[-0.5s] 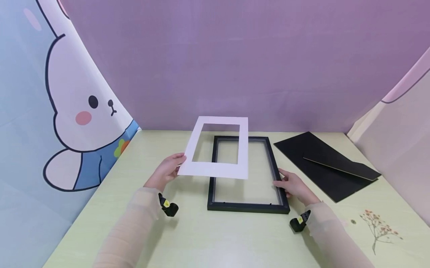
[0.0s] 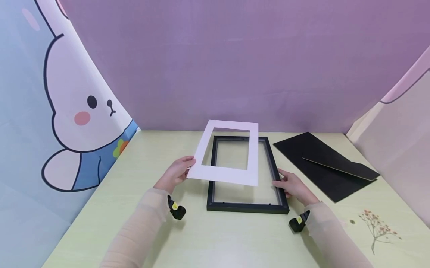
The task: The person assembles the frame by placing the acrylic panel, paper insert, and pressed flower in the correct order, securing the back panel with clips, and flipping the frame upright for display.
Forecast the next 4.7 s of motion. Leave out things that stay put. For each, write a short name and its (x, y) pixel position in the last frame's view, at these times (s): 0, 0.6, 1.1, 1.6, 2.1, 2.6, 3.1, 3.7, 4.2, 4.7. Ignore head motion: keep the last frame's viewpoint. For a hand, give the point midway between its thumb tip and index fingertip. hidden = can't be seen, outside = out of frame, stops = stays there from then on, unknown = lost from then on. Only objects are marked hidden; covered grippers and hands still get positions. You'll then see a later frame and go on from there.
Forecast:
white paper mat: (226, 150) (233, 155) (238, 160) (239, 164) (240, 167) stops
left hand: (195, 160) (201, 164) (206, 169) (208, 173) (210, 176) stops

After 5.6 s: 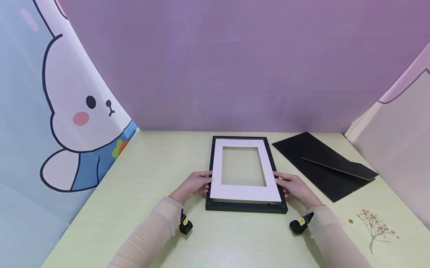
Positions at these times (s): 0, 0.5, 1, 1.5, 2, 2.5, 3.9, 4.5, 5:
white paper mat: (243, 167) (243, 169) (243, 169) (243, 169) (243, 169) (242, 170) (242, 173) (242, 175) (241, 178)
black picture frame: (243, 171) (243, 171) (243, 171) (243, 171) (243, 171) (242, 172) (242, 176) (242, 178) (241, 180)
left hand: (211, 176) (211, 177) (210, 177) (208, 177) (209, 177) (208, 178) (206, 182) (205, 184) (204, 187)
right hand: (273, 176) (274, 177) (274, 176) (275, 176) (275, 176) (275, 177) (274, 181) (274, 183) (274, 186)

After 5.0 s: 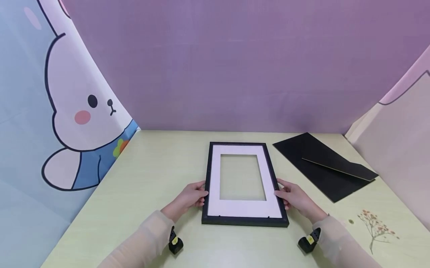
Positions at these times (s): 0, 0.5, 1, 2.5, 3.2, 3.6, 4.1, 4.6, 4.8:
right hand: (275, 186) (274, 188) (274, 189) (299, 188) (311, 196) (322, 205) (327, 224) (329, 229) (329, 231)

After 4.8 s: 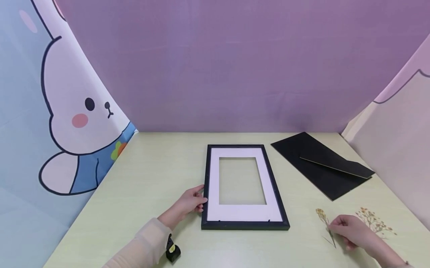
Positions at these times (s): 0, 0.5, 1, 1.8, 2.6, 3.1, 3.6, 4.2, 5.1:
yellow pressed flower with stem: (327, 225) (325, 223) (323, 223) (323, 216) (315, 207) (305, 200) (294, 192) (274, 184) (258, 186)
right hand: (329, 229) (330, 232) (332, 232) (329, 226) (316, 213) (306, 207) (293, 197) (271, 189) (257, 189)

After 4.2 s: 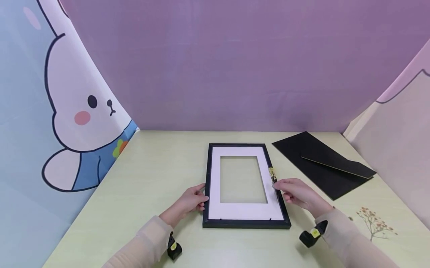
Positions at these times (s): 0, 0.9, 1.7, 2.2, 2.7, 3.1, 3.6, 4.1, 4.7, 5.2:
yellow pressed flower with stem: (275, 183) (259, 184) (257, 189) stops
right hand: (272, 188) (258, 188) (259, 190) (268, 196) (267, 202) (265, 200) (265, 199) (270, 197) (290, 193) (304, 195)

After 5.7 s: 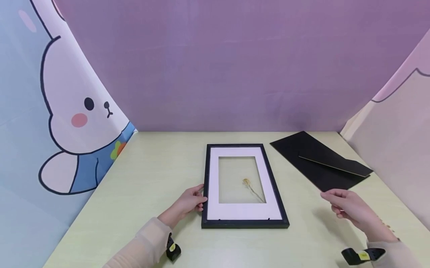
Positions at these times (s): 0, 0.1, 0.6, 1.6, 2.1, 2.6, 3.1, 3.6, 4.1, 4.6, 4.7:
small white pressed daisy: (347, 217) (347, 217) (347, 217) (347, 217) (347, 217) (347, 214) (347, 211) (339, 205) (324, 196) (301, 186) (297, 184)
right hand: (321, 198) (325, 199) (341, 203) (352, 217) (353, 220) unknown

